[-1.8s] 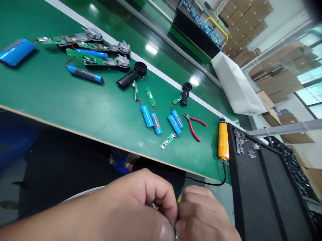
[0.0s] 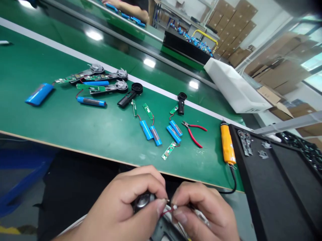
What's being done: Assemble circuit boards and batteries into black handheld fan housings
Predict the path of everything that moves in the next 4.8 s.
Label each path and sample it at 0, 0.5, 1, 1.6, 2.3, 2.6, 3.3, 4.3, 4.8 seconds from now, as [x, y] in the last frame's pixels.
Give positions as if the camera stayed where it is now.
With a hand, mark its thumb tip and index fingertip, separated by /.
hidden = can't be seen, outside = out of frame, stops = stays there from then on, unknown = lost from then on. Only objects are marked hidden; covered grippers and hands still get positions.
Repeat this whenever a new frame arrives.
black handheld fan housing with motor: [157, 221] [151, 215] [149, 214] [152, 217] [153, 220] [152, 214] [151, 221] [152, 229] [165, 235]
metal tweezers: [200, 216] [192, 215] [185, 212] [192, 213] [188, 220] [195, 213] [192, 223] [188, 224] [183, 211]
left hand: [162, 201]/[166, 213] [168, 206]/[167, 233] [163, 210]/[162, 234] [168, 211]/[171, 235] [166, 219]/outside [169, 216]/[171, 236] [165, 227]/[169, 236] [161, 221]/[161, 240] [164, 216]/[172, 238]
right hand: [176, 212]/[172, 212] [176, 210]/[172, 214] [180, 213]/[172, 216] [176, 216]/[173, 216] [179, 227]/[175, 225] [179, 225]/[178, 223] [179, 232]/[174, 232] [169, 223]/[169, 230] [176, 214]/[172, 223]

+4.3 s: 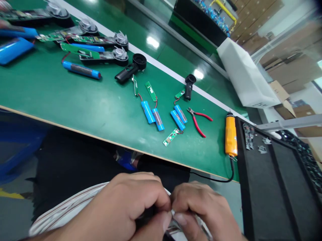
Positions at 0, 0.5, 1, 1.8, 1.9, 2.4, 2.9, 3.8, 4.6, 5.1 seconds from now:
black handheld fan housing with motor: [150, 217] [165, 226] [159, 223] [149, 220] [150, 219] [159, 218] [141, 169] [116, 118] [132, 125] [133, 126]
metal tweezers: [202, 226] [192, 208] [177, 221] [177, 189] [176, 188] [171, 178] [200, 119] [204, 122] stops
green circuit board wired to blue battery: [155, 105] [155, 105] [155, 105] [155, 105] [155, 105] [155, 105] [155, 105] [149, 105] [138, 108] [143, 112]
left hand: [160, 208]/[160, 228] [164, 205]/[173, 228] [166, 202]/[158, 232] [156, 195]/[161, 217] [155, 194]/[161, 215] [151, 185]/[154, 210] [134, 145]/[133, 155] [111, 106]/[113, 113] [118, 107]/[122, 125] [129, 112]/[130, 128]
right hand: [171, 214]/[170, 220] [179, 205]/[174, 213] [186, 206]/[177, 222] [163, 201]/[161, 211] [162, 201]/[163, 212] [169, 189]/[173, 201] [203, 127]/[197, 126] [149, 91]/[147, 93] [130, 116]/[140, 120] [135, 116]/[136, 120]

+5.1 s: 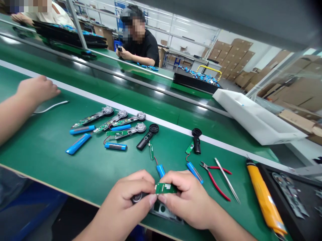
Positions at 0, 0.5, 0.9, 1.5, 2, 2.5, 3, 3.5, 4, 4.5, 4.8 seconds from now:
black handheld fan housing with motor: [158, 208] [156, 225] [156, 233] [156, 236] [158, 237] [154, 232] [153, 191] [151, 198] [151, 200] [150, 199] [152, 201]
green circuit board wired to blue battery: [166, 189] [168, 201] [168, 212] [169, 214] [169, 215] [164, 211] [167, 188] [167, 189] stops
left hand: [155, 192]/[156, 209] [152, 206]/[153, 224] [153, 212]/[157, 234] [153, 215]/[156, 239] [156, 216]/outside [154, 204]/[151, 234] [145, 195]/[142, 161] [146, 188]/[136, 161] [146, 190]/[137, 161] [140, 184]/[137, 162] [137, 187]/[129, 159]
right hand: [160, 195]/[160, 199] [169, 201]/[174, 213] [168, 207]/[175, 221] [167, 209]/[173, 221] [169, 212]/[174, 224] [165, 208]/[168, 218] [168, 190]/[174, 195] [169, 191]/[171, 196] stops

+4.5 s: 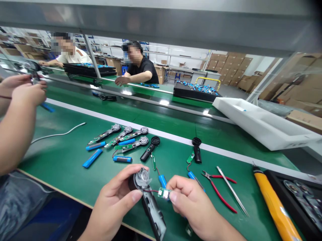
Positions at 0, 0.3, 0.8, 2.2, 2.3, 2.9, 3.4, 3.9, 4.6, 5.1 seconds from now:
black handheld fan housing with motor: [149, 201] [150, 202] [144, 204] [143, 205] [143, 205] [146, 204] [147, 205] [139, 222] outside outside
green circuit board wired to blue battery: [165, 193] [165, 194] [162, 191] [163, 194] [163, 194] [162, 194] [162, 196] [158, 213] outside [179, 189]
left hand: [140, 188]/[138, 170] [138, 191]/[132, 167] [136, 194]/[135, 166] [140, 193]/[140, 169] [139, 194]/[140, 169] [139, 198]/[142, 173] [138, 194]/[142, 182] [156, 217]/[152, 220] outside outside
right hand: [166, 195]/[170, 201] [165, 193]/[169, 200] [161, 191]/[164, 199] [166, 194]/[169, 202] [166, 194]/[169, 202] [163, 194]/[168, 203] [160, 195]/[168, 203] [160, 212]/[164, 218] outside [176, 196]/[176, 180]

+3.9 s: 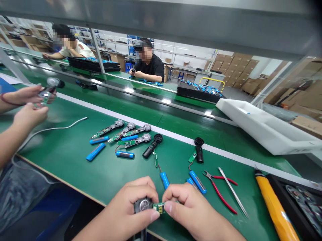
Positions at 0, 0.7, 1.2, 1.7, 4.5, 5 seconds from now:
black handheld fan housing with motor: [142, 216] outside outside outside hidden hidden
green circuit board wired to blue battery: [160, 208] outside [187, 181] [187, 188] stops
left hand: [158, 212]/[154, 214] outside outside unknown
right hand: [162, 207]/[166, 214] outside [179, 193]/[179, 177] outside unknown

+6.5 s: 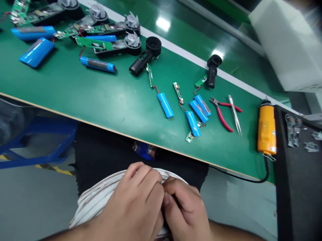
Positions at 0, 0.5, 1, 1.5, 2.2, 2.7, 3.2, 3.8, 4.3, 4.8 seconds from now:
black handheld fan housing with motor: [163, 216] [162, 219] [159, 221] [159, 220] hidden hidden hidden [160, 227] [144, 230] [142, 226]
left hand: [153, 196]/[158, 210] [151, 195]/[159, 211] [149, 197]/[159, 216] [151, 195]/[159, 214] [149, 199]/[157, 216] [152, 207]/[159, 223] [150, 203]/[158, 221] [152, 200]/[154, 222] [144, 216]/[150, 231] [151, 217]/[151, 232]
right hand: [167, 193]/[163, 209] [165, 194]/[162, 211] [167, 202]/[156, 216] [169, 202]/[157, 213] [168, 203]/[158, 216] [167, 209]/[155, 217] [168, 207]/[158, 221] [168, 206]/[164, 219] [175, 223]/[165, 224] [168, 230]/[161, 227]

